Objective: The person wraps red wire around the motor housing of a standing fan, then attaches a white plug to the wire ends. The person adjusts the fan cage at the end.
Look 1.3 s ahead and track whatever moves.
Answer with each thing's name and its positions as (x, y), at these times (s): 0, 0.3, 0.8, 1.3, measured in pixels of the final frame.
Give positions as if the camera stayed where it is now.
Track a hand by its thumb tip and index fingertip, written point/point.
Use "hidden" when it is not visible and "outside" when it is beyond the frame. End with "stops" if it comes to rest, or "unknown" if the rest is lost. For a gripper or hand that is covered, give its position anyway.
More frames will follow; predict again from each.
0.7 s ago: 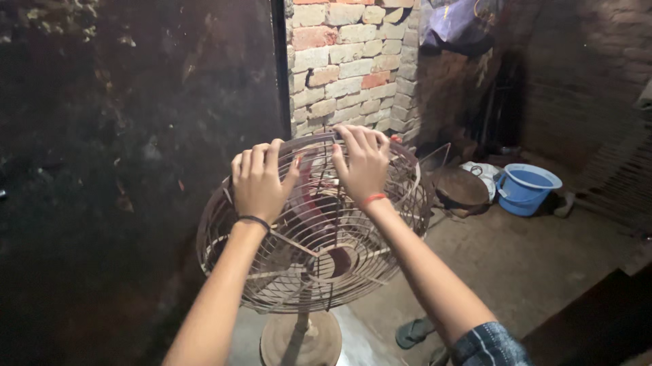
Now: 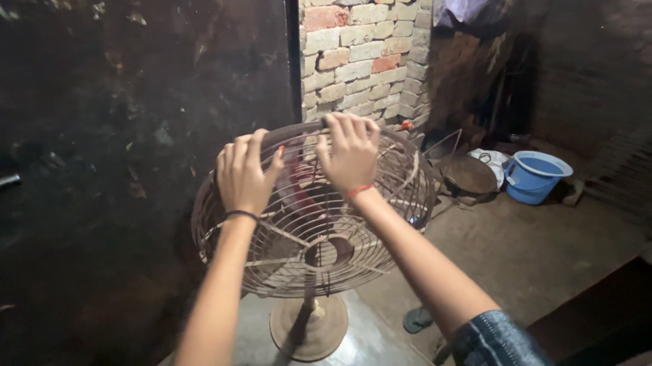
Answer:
left hand: (280, 151)/(264, 133) (283, 152)/(267, 134) (298, 147)/(274, 130) (305, 149)/(281, 129)
right hand: (318, 137)/(326, 116) (323, 138)/(330, 115) (335, 130)/(335, 107) (343, 130)/(341, 106)

